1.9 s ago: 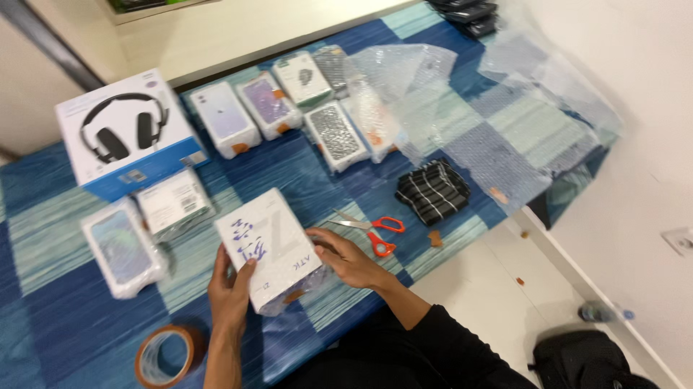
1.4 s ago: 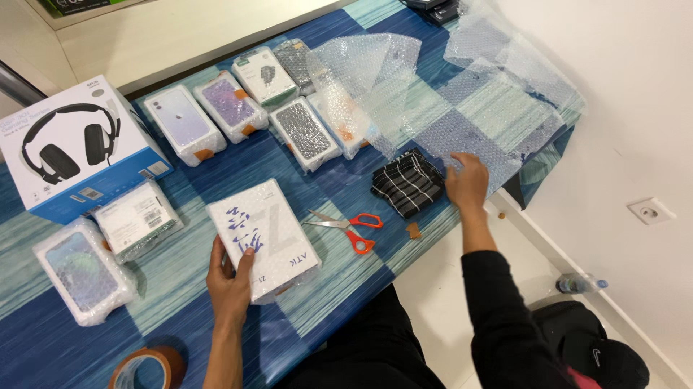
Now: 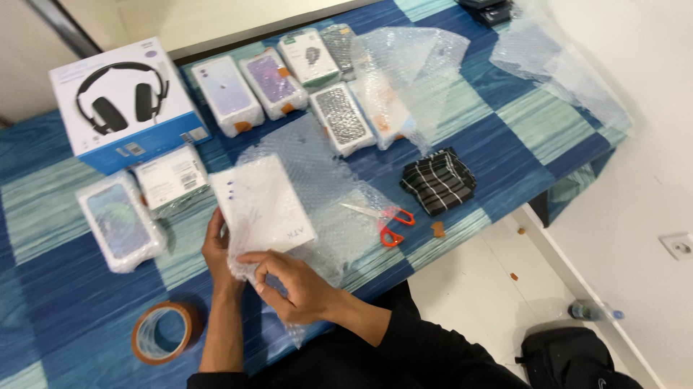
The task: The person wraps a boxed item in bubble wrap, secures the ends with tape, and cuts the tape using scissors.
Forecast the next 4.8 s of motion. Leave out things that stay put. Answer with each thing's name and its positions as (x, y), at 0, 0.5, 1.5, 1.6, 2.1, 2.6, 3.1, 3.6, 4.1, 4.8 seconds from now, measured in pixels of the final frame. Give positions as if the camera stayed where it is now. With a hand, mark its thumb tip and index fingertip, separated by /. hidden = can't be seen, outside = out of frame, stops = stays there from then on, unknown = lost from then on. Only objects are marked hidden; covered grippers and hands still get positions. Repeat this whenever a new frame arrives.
white ATK box with blue characters: (263, 209) (249, 216) (290, 180) (297, 171) (288, 162) (294, 161) (326, 188) (383, 203) (383, 203) (351, 185)
bubble wrap sheet with orange tape scrap: (309, 216) (286, 242) (303, 207) (305, 201) (278, 200) (215, 237) (257, 253) (269, 241) (254, 234) (287, 244)
orange-handled scissors: (383, 219) (366, 223) (366, 206) stops
left hand: (248, 228)/(222, 205) (243, 254)/(209, 235) (264, 220)/(266, 208) (270, 211)/(271, 196) (245, 224)/(239, 210) (173, 280)/(145, 249) (214, 284)/(201, 234) (224, 267)/(219, 228) (290, 249)/(257, 227) (323, 262)/(293, 230)
right hand: (261, 282)/(263, 283) (383, 240)/(380, 204) (349, 218)/(349, 210) (352, 204)/(344, 194) (344, 203)/(343, 185) (304, 230)/(334, 167) (329, 241)/(354, 202) (371, 255)/(414, 224) (370, 256)/(418, 216) (360, 241)/(404, 194)

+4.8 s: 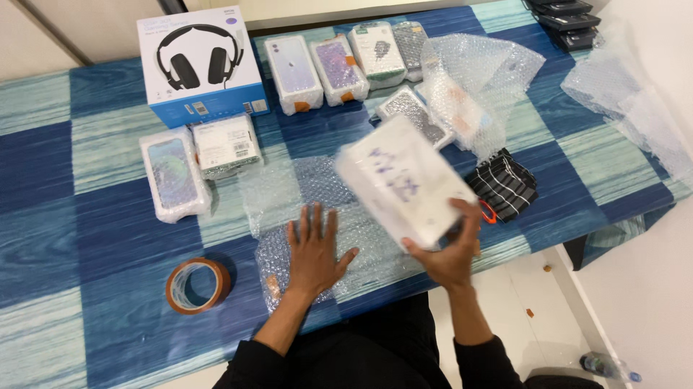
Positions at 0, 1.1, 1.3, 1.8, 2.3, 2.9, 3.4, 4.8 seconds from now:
white ATK box with blue characters: (407, 182) (335, 217) (337, 218) (335, 218) (334, 217) (335, 217) (352, 214) (344, 214)
bubble wrap sheet with orange tape scrap: (330, 227) (335, 224) (335, 224) (334, 224) (327, 225) (326, 225) (326, 225) (350, 217)
left hand: (359, 252)/(335, 215) (304, 233)/(274, 207) (303, 236)/(271, 208) (302, 232)/(272, 212) (301, 230)/(269, 210) (300, 223)/(279, 208) (335, 253)/(322, 253) (325, 233)/(314, 237)
right hand: (405, 239)/(460, 201) (387, 240)/(373, 186) (403, 240)/(397, 183) (400, 208)/(407, 215) (388, 213)/(393, 211) (376, 227)/(390, 208) (356, 168)/(360, 152) (356, 214)/(357, 184)

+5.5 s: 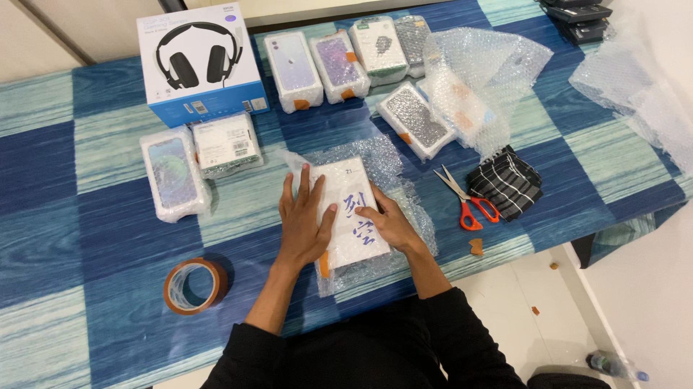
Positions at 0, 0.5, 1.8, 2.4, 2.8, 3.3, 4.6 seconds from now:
white ATK box with blue characters: (345, 213) (345, 213) (356, 200) (324, 229) (319, 229) stops
bubble wrap sheet with orange tape scrap: (360, 216) (356, 214) (324, 231) (341, 245) (337, 243) (329, 239) (327, 241)
left hand: (331, 204)/(323, 175) (332, 213)/(315, 177) (316, 253)/(294, 218) (274, 255)/(261, 218) (264, 248)/(260, 218) (308, 274)/(271, 209) (287, 280)/(265, 198)
right hand: (352, 215)/(357, 180) (400, 221)/(411, 203) (338, 220)/(361, 145) (342, 272)/(279, 230) (339, 266)/(275, 236) (298, 158)/(294, 143) (300, 153)/(299, 132)

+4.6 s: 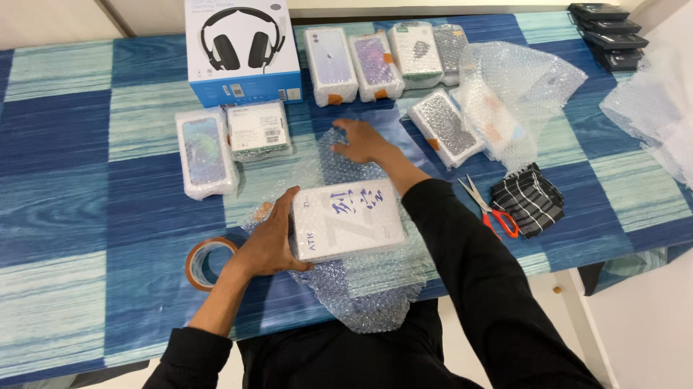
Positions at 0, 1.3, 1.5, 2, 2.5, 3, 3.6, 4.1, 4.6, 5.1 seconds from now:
white ATK box with blue characters: (346, 219) (351, 210) (352, 209) (350, 211) (347, 211) (349, 206) (353, 210) stops
bubble wrap sheet with orange tape scrap: (349, 236) (360, 239) (360, 241) (361, 223) (354, 217) (356, 213) (358, 218) (364, 217) (369, 215) (371, 222)
left hand: (313, 268)/(300, 185) (352, 253)/(346, 200) (356, 251)/(352, 197) (353, 223)/(353, 205) (348, 221)/(351, 199) (349, 219)/(358, 209) (270, 228)/(254, 202) (285, 221)/(278, 227) (312, 213)/(309, 208) (328, 227)/(305, 195)
right hand: (333, 146)/(333, 126) (390, 271)/(376, 264) (413, 309)/(385, 296) (381, 249)/(375, 243) (360, 199)/(372, 185) (385, 207)/(382, 205) (344, 243)/(344, 216) (344, 241)/(345, 216) (343, 240)/(346, 214) (381, 248)/(397, 220)

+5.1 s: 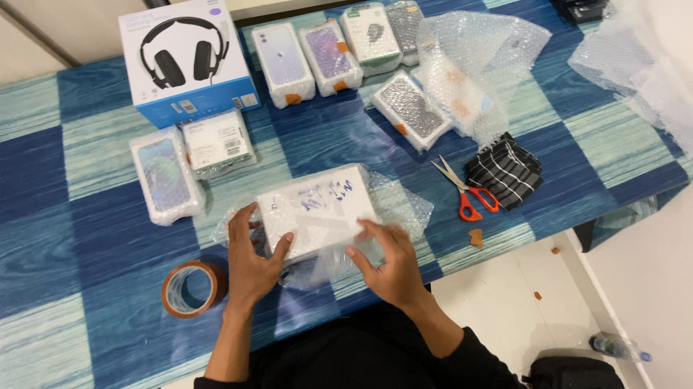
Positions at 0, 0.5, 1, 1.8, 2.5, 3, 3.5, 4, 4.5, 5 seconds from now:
white ATK box with blue characters: (317, 213) (317, 212) (315, 216) (316, 220) (358, 200) (343, 207) (343, 227) (396, 190) (353, 192) (322, 198)
bubble wrap sheet with orange tape scrap: (330, 225) (335, 232) (335, 232) (335, 232) (335, 232) (335, 232) (335, 232) (321, 194) (290, 205) (308, 206)
left hand: (290, 236)/(260, 207) (297, 237)/(276, 213) (295, 221)/(273, 198) (297, 184)/(290, 174) (334, 168)/(308, 158) (339, 203)/(315, 185) (320, 228)/(308, 185) (300, 244)/(279, 218) (293, 249)/(278, 233) (287, 224)/(268, 213)
right hand: (347, 249)/(359, 219) (369, 217)/(376, 199) (367, 236)/(370, 220) (344, 287)/(346, 272) (385, 257)/(387, 257) (383, 224)/(374, 223) (365, 226)/(372, 212) (412, 201)/(397, 211) (356, 210)/(358, 219) (352, 207)/(361, 209)

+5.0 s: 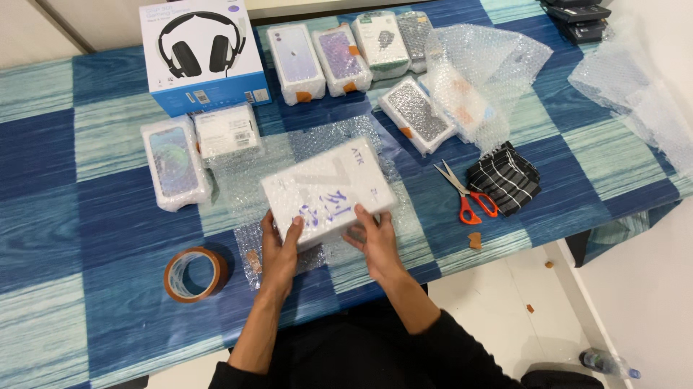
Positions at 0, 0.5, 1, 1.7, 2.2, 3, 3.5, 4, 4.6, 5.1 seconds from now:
white ATK box with blue characters: (328, 192) (326, 176) (329, 180) (329, 181) (322, 184) (308, 192) (312, 193) stops
bubble wrap sheet with orange tape scrap: (314, 200) (309, 201) (327, 195) (315, 200) (306, 202) (311, 200) (311, 200) (310, 200) (331, 191) (336, 187)
left hand: (294, 215)/(274, 205) (258, 230)/(226, 214) (282, 204)/(275, 209) (274, 222)/(262, 185) (261, 236)/(240, 200) (292, 188)/(269, 173) (264, 198)/(265, 190) (259, 223)/(256, 203) (308, 209)/(281, 174) (330, 219)/(304, 189)
right hand: (357, 202)/(365, 206) (349, 185)/(370, 195) (351, 195)/(372, 194) (347, 216)/(380, 160) (342, 220)/(296, 160) (317, 202)/(330, 159) (320, 206)/(333, 165) (321, 207)/(332, 167) (319, 208)/(332, 168) (376, 185)/(388, 169)

